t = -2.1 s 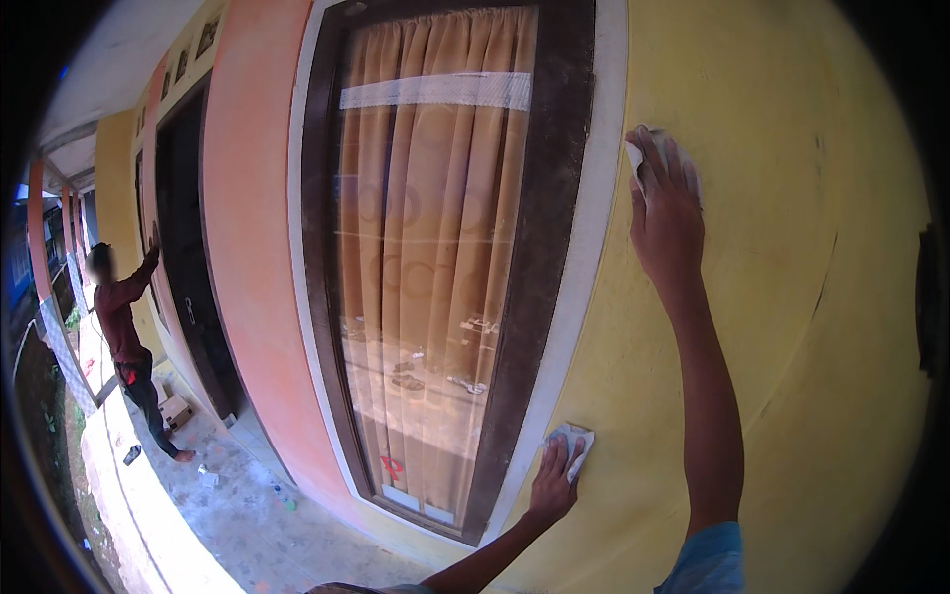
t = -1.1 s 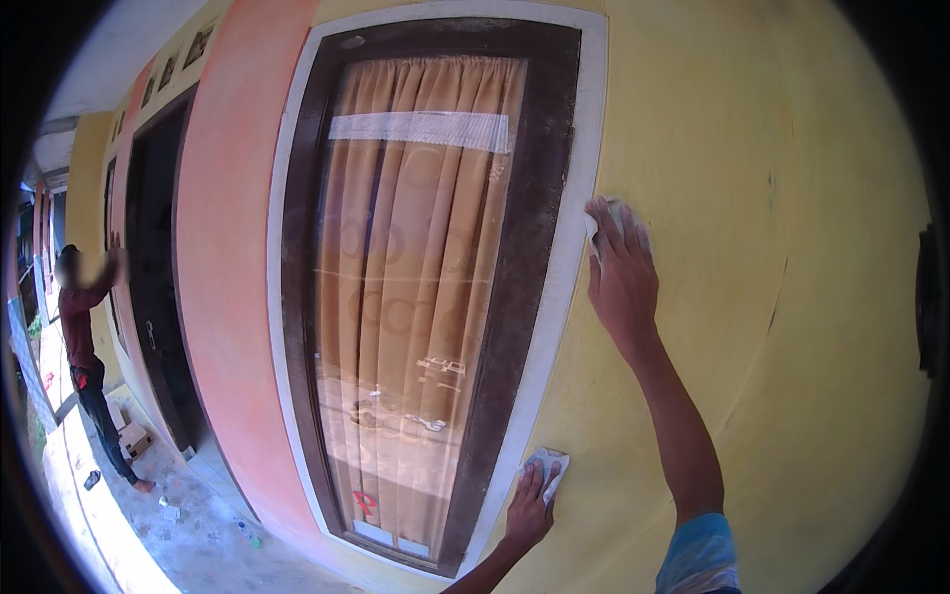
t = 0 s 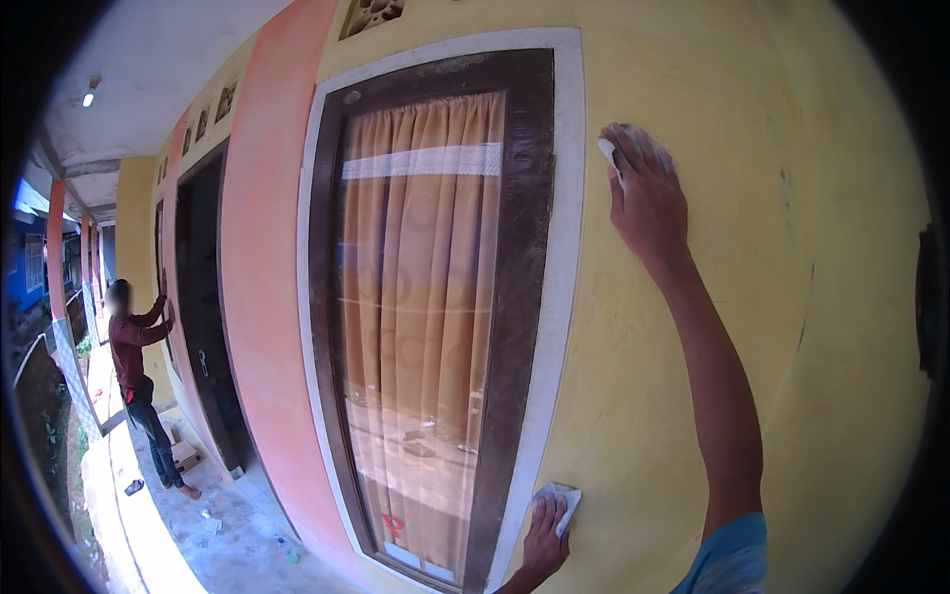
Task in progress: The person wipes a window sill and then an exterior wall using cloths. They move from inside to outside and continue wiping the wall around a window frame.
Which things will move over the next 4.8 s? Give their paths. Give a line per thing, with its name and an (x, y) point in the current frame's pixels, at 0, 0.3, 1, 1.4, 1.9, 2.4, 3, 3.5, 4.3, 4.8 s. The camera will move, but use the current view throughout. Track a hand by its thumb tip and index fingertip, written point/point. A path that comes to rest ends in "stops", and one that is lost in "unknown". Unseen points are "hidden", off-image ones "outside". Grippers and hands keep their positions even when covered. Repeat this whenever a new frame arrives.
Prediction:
crumpled white cloth: (560, 505) (552, 506) (548, 502) (546, 501) (546, 502) (540, 478) (590, 209) (596, 172) (649, 133) (685, 140)
crumpled white cloth: (638, 154) (617, 218) (614, 172) (600, 231) (596, 324) (655, 471) (652, 513) (650, 513) (646, 509) (644, 508)
left hand: (568, 526)/(562, 499) (561, 526)/(554, 500) (556, 523)/(548, 496) (556, 523)/(549, 495) (557, 523)/(549, 497) (553, 500)/(546, 472) (600, 255)/(595, 211) (606, 216)/(602, 172) (656, 180)/(654, 135) (690, 190)/(699, 144)
right hand: (615, 176)/(608, 139) (592, 223)/(586, 188) (590, 185)/(586, 153) (577, 240)/(573, 199) (572, 348)/(571, 302) (630, 485)/(643, 455) (633, 521)/(650, 499) (629, 524)/(646, 501) (626, 519)/(642, 496) (621, 518)/(636, 496)

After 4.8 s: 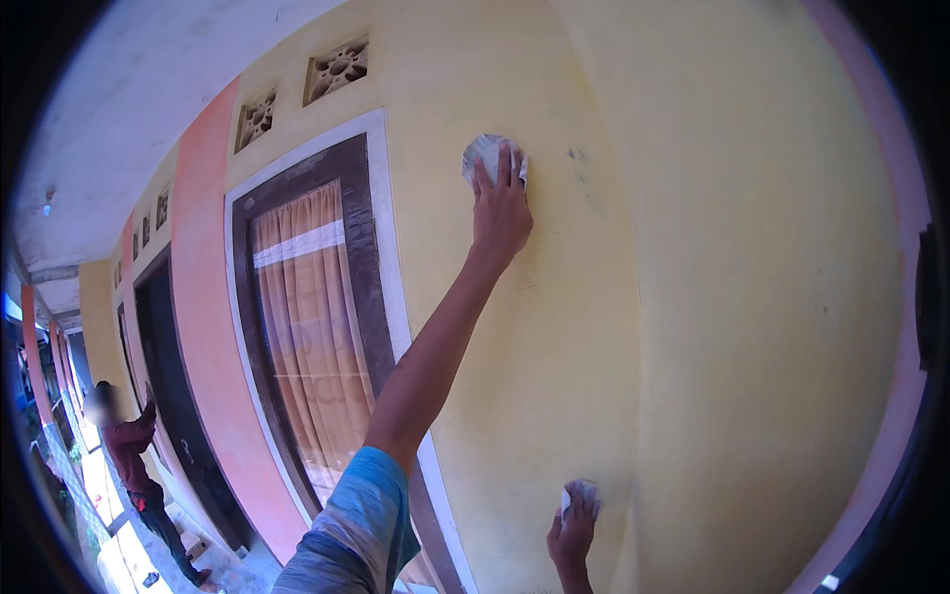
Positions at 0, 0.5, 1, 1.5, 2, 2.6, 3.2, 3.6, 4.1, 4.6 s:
crumpled white cloth: (493, 159) (550, 143) (555, 130) (562, 134) (557, 134) (569, 141) (578, 167) (556, 122) (551, 118) (557, 107)
left hand: (512, 201)/(508, 156) (563, 187)/(569, 147) (579, 166)/(580, 137) (585, 174)/(587, 140) (577, 179)/(579, 147) (586, 184)/(592, 152) (590, 199)/(597, 168) (578, 156)/(580, 128) (578, 154)/(578, 124) (576, 138)/(576, 112)
right hand: (559, 513)/(567, 490) (557, 511)/(564, 487) (553, 509)/(560, 485) (555, 509)/(561, 486) (557, 509)/(562, 485) (562, 513)/(566, 492) (569, 521)/(581, 500) stops

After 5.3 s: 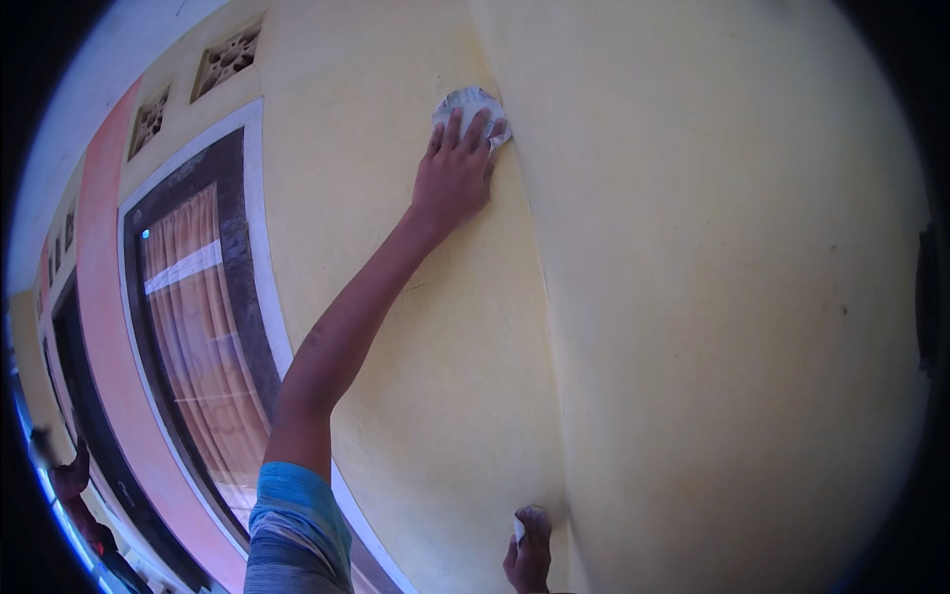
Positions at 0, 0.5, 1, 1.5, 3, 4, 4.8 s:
crumpled white cloth: (472, 117) (479, 167) (394, 462) (418, 512) (434, 525) (422, 513) (425, 510)
crumpled white cloth: (530, 523) (536, 526) (536, 386) (502, 119) (521, 84) (414, 107) (481, 64)
left hand: (490, 151)/(496, 118) (499, 215)/(508, 177) (414, 485)/(409, 455) (435, 527)/(427, 505) (448, 540)/(441, 520) (438, 528)/(435, 509) (440, 523)/(437, 503)
right hand: (517, 539)/(524, 516) (519, 540)/(530, 517) (518, 403)/(522, 365) (489, 129)/(512, 119) (511, 101)/(538, 78) (412, 122)/(422, 89) (466, 80)/(479, 56)

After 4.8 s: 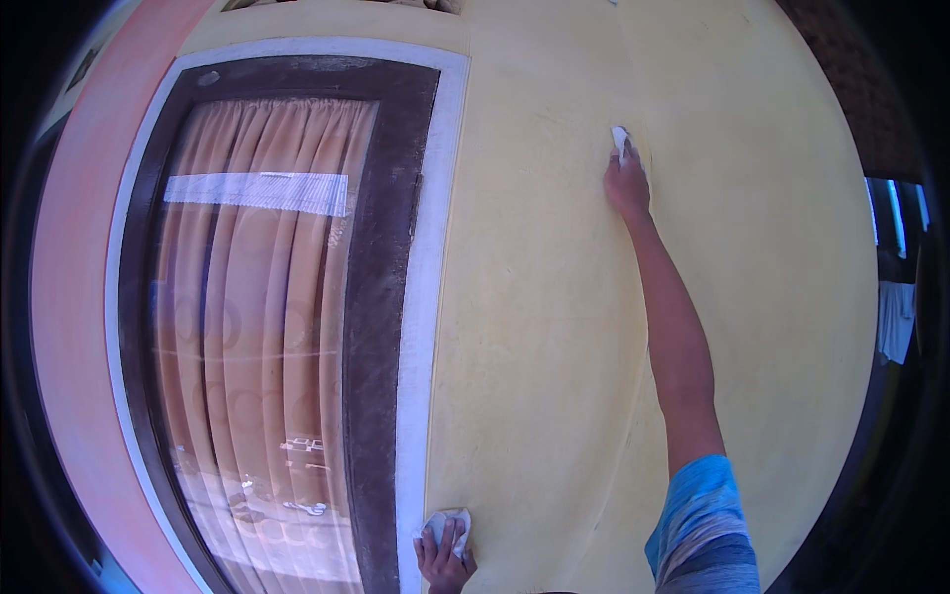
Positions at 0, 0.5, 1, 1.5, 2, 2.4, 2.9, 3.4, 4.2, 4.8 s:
crumpled white cloth: (622, 144) (612, 147) (598, 169) (616, 177) (627, 180) (652, 171) (646, 196) (641, 221) (646, 198) (635, 218)
left hand: (465, 544)/(462, 522) (456, 545)/(452, 526) (453, 551)/(444, 532) (461, 547)/(450, 527) (459, 550)/(449, 531) (462, 553)/(453, 533) (462, 555)/(452, 534) (462, 548)/(453, 530) (456, 551)/(450, 532) (450, 550)/(445, 531)
right hand: (610, 151)/(618, 136) (596, 158)/(603, 137) (602, 192)/(607, 175) (606, 184)/(613, 168) (623, 180)/(632, 180) (638, 174)/(648, 173) (639, 195)/(649, 189) (632, 221)/(643, 206) (635, 206)/(644, 196) (628, 230)/(639, 216)

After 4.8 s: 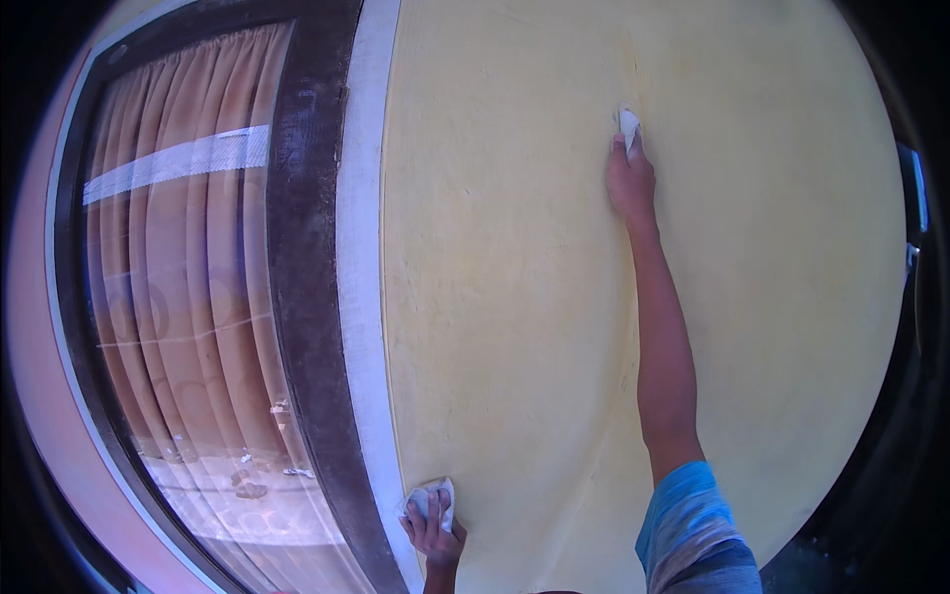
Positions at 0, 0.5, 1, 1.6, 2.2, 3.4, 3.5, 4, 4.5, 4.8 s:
crumpled white cloth: (432, 500) (434, 501) (427, 499) (429, 501) (432, 504) (447, 508) (452, 508) (453, 503) (448, 504) (436, 503)
crumpled white cloth: (629, 129) (641, 144) (636, 171) (641, 211) (640, 243) (625, 385) (590, 450) (572, 481) (576, 481) (620, 405)
left hand: (446, 514)/(439, 494) (448, 514)/(440, 494) (444, 511)/(433, 492) (444, 513)/(434, 493) (445, 516)/(442, 494) (455, 520)/(462, 499) (457, 521)/(465, 501) (460, 513)/(466, 493) (457, 516)/(460, 495) (454, 516)/(442, 495)
right hand: (623, 141)/(633, 127) (629, 155)/(639, 149) (625, 185)/(630, 173) (628, 224)/(630, 220) (625, 257)/(631, 246) (608, 396)/(604, 404) (582, 445)/(594, 429) (562, 485)/(575, 456) (564, 484)/(577, 455) (594, 426)/(609, 398)

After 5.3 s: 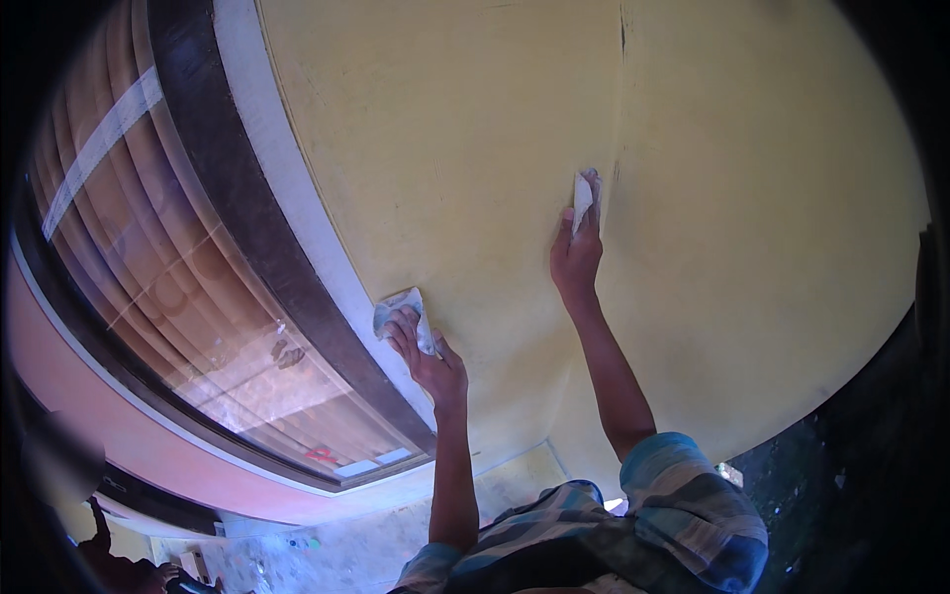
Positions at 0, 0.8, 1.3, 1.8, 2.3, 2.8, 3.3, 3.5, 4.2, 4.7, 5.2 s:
crumpled white cloth: (404, 316) (405, 322) (413, 322) (414, 324) (378, 281) (367, 259) (357, 231) (389, 277) (361, 239) (343, 196) hidden
crumpled white cloth: (585, 199) (577, 216) (595, 201) (592, 217) (556, 312) (548, 312) (549, 308) stops
left hand: (435, 330)/(406, 310) (432, 338)/(407, 317) (438, 337)/(411, 316) (439, 339)/(417, 316) (415, 299)/(391, 271) (407, 277)/(383, 244) (403, 249)/(376, 215) (424, 286)/(399, 256) (402, 250)/(364, 219) (390, 213)/(351, 173) unknown
right hand: (571, 216)/(585, 186) (565, 227)/(578, 202) (577, 215)/(591, 195) (576, 229)/(590, 205) (546, 317)/(555, 297) (541, 317)/(547, 297) (542, 314)/(548, 291) stops

